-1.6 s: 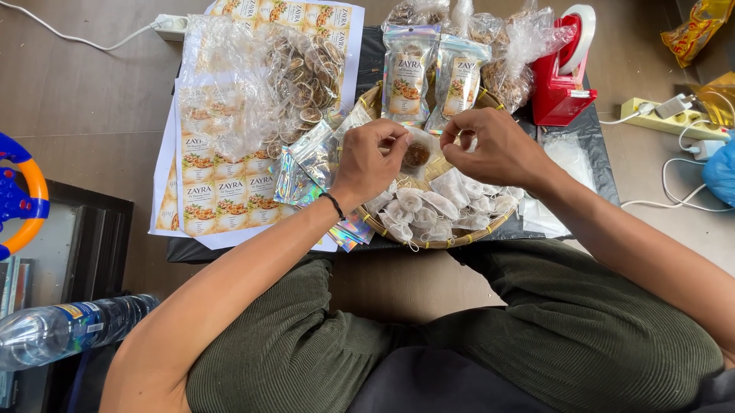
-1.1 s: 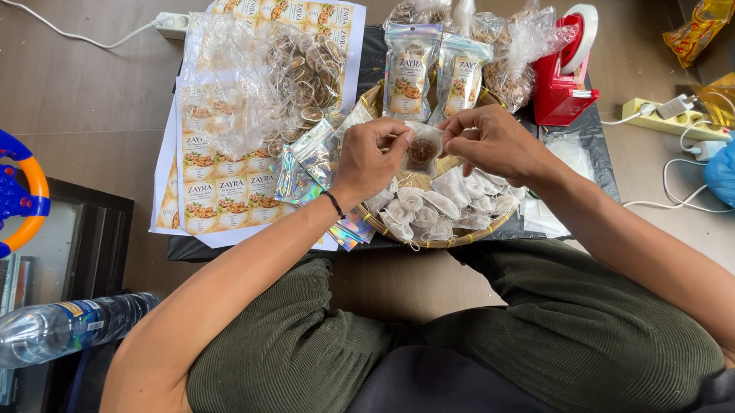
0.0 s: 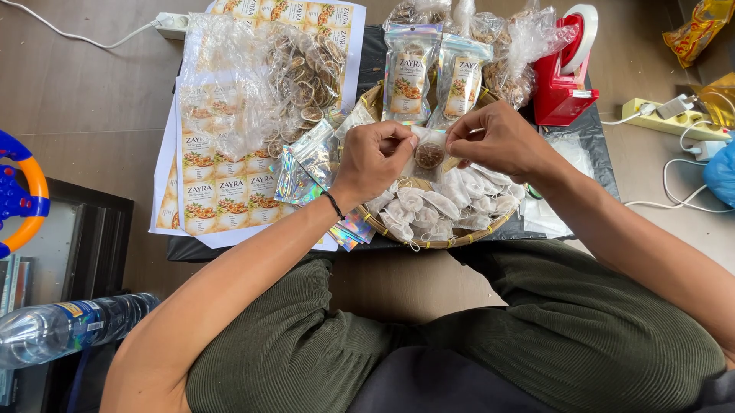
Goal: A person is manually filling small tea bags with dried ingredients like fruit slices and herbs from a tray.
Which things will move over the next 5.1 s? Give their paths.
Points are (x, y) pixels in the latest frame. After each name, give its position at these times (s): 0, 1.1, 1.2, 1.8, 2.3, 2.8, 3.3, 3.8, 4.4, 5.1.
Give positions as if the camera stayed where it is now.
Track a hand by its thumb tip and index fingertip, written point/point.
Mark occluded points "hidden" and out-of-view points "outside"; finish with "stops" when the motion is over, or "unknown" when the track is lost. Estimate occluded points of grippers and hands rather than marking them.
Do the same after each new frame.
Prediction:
small clear sachet with dried citrus slice: (428, 154) (428, 150) (428, 150) (426, 149) (426, 146) (427, 147) (424, 145) (423, 137) (425, 138) (417, 151)
left hand: (409, 138)/(419, 142) (412, 138)/(413, 137) (412, 137)/(413, 136) (408, 137)/(410, 136) (404, 130)/(392, 122) (399, 126)/(398, 123) (409, 129)/(403, 142) (407, 121)/(402, 135) (414, 130)/(405, 127) (427, 149)/(421, 132)
right hand: (449, 149)/(451, 151) (453, 148)/(448, 146) (453, 148)/(447, 145) (449, 150)/(444, 146) (448, 145)/(443, 140) (449, 145)/(445, 141) (449, 145)/(442, 140) (451, 137)/(445, 118) (446, 138)/(445, 115) (439, 145)/(436, 128)

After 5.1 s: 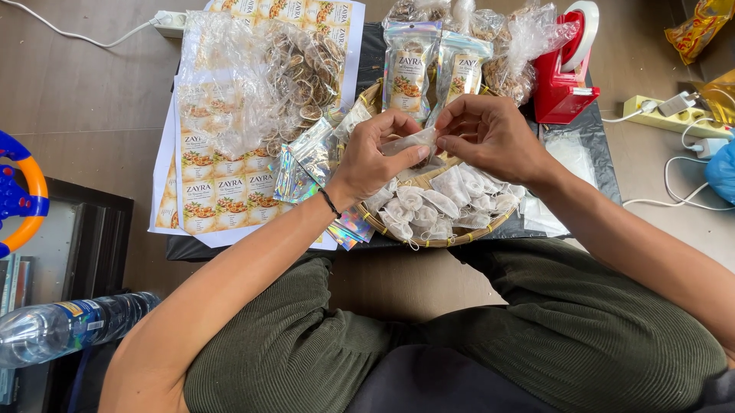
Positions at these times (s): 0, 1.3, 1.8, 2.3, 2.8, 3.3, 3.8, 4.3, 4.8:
small clear sachet with dried citrus slice: (416, 149) (405, 155) (403, 155) (401, 151) (412, 156) (415, 158) stops
green and black handled scissors: hidden (536, 170) (565, 172) (482, 167) (467, 173) (465, 172) (463, 171) (466, 168) (553, 126)
left hand: (426, 147)/(420, 130) (413, 137)/(403, 152) (408, 137)/(399, 152) (406, 133)/(399, 142) (416, 140)/(415, 142) (420, 139)/(416, 143) (426, 142)/(424, 144) (422, 142)/(421, 144) (425, 145)/(415, 158)
right hand: (437, 142)/(435, 126) (546, 182)/(557, 174) (577, 189)/(580, 184) (490, 185)/(478, 161) (466, 195)/(464, 164) (466, 195)/(462, 162) (469, 190)/(457, 164) (473, 187)/(463, 166) (553, 152)/(559, 125)

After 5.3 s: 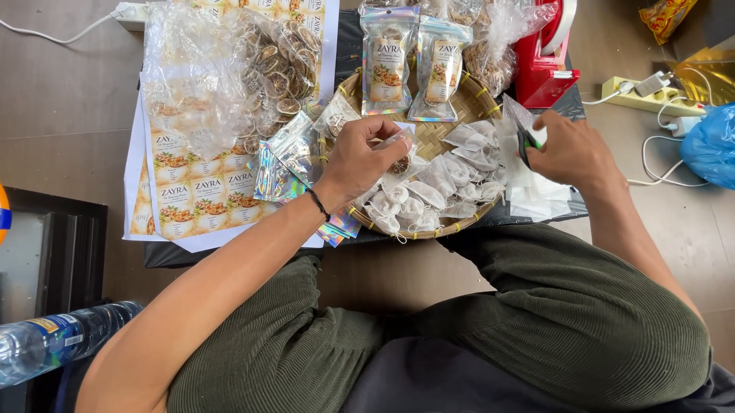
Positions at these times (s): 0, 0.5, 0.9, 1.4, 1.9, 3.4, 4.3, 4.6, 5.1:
green and black handled scissors: (524, 138) (525, 159) (532, 168) (532, 168) (532, 168) (557, 143) (554, 150) (548, 146) (536, 159)
right hand: (535, 149)/(537, 131) (535, 152)/(537, 165) (530, 143)/(544, 162) (542, 131)/(556, 130) (527, 165)/(552, 151) (529, 160)/(576, 143) (542, 134)/(582, 156) (535, 121)/(574, 155) (518, 138)/(558, 157)

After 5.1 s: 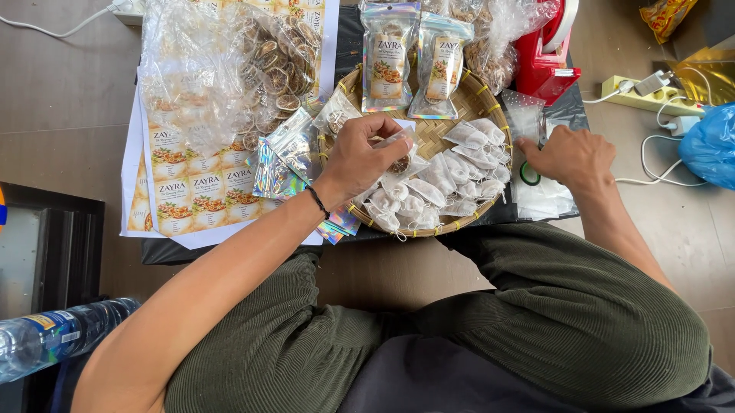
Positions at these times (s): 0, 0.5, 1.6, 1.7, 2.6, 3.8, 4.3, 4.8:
small clear sachet with dried citrus slice: (399, 156) (404, 154) (400, 138) (400, 137) (402, 114) (412, 111) (410, 111) (399, 114)
green and black handled scissors: (537, 156) (545, 172) stops
left hand: (410, 140)/(399, 150) (420, 144)/(416, 142) (415, 125)/(403, 108) (415, 126)/(402, 108) (400, 113)/(389, 95) (400, 109)/(395, 94) (388, 99)/(386, 108) (380, 112)/(373, 103)
right hand: (518, 136)/(557, 155) (502, 135)/(521, 141) (433, 128)/(426, 123) (428, 134)/(423, 125) (443, 109)/(437, 99) (433, 103)/(437, 104) (432, 96)/(437, 101) (421, 103)/(427, 105)

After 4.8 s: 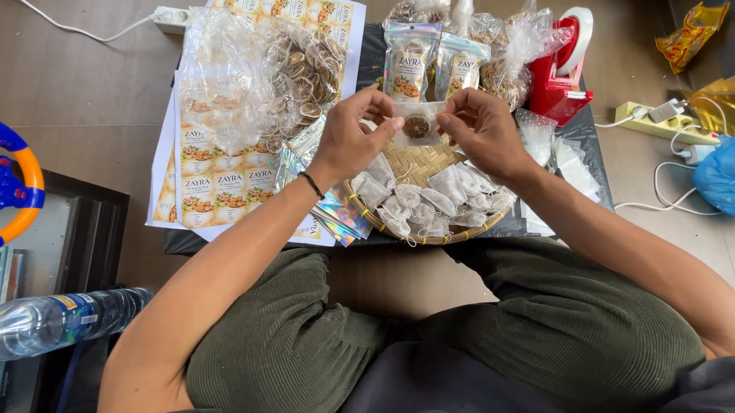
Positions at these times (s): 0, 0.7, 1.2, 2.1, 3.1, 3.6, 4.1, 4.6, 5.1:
small clear sachet with dried citrus slice: (417, 124) (384, 130) (378, 135) (377, 135) (377, 136) hidden hidden hidden hidden
empty translucent sachet: (535, 132) (535, 132) (535, 132) (534, 131) (540, 108) (459, 116) (414, 149) (407, 137) (417, 134)
left hand: (399, 121)/(393, 113) (382, 136)/(392, 110) (372, 136)/(364, 125) (370, 141)/(365, 117) (380, 141)/(379, 121) (405, 150)/(402, 118) (394, 142)/(396, 135) (393, 136)/(390, 109) (399, 141)/(398, 128)
right hand: (438, 115)/(443, 118) (427, 136)/(426, 116) (433, 142)/(427, 123) (558, 114)/(543, 117) (545, 86)/(552, 87) (466, 85)/(468, 86) (430, 138)/(434, 136) (418, 162)/(418, 132) (435, 128)/(420, 125)

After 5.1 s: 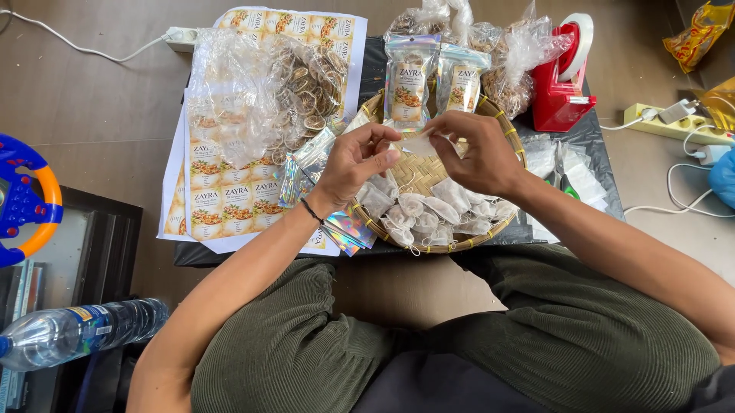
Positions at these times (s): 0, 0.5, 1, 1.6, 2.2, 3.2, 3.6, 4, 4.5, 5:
empty translucent sachet: (416, 145) (413, 156) (406, 160) (409, 165) (407, 158) (399, 167) (400, 160) (391, 158) (379, 137) (370, 134)
left hand: (399, 152)/(397, 139) (395, 138)/(401, 148) (396, 139)/(406, 147) (397, 142)/(410, 131) (415, 175)/(416, 130) (411, 187)/(427, 144) (405, 171)/(424, 142) (403, 172)/(414, 154) (385, 153)/(389, 144) (380, 151)/(378, 139)
right hand: (433, 139)/(418, 136) (426, 149)/(420, 114) (420, 161)/(406, 148) (420, 148)/(416, 152) (421, 156)/(415, 155) (417, 181)/(415, 184) (416, 181)/(400, 169) (420, 182)/(393, 163) (452, 136)/(429, 121) (479, 163)/(468, 153)

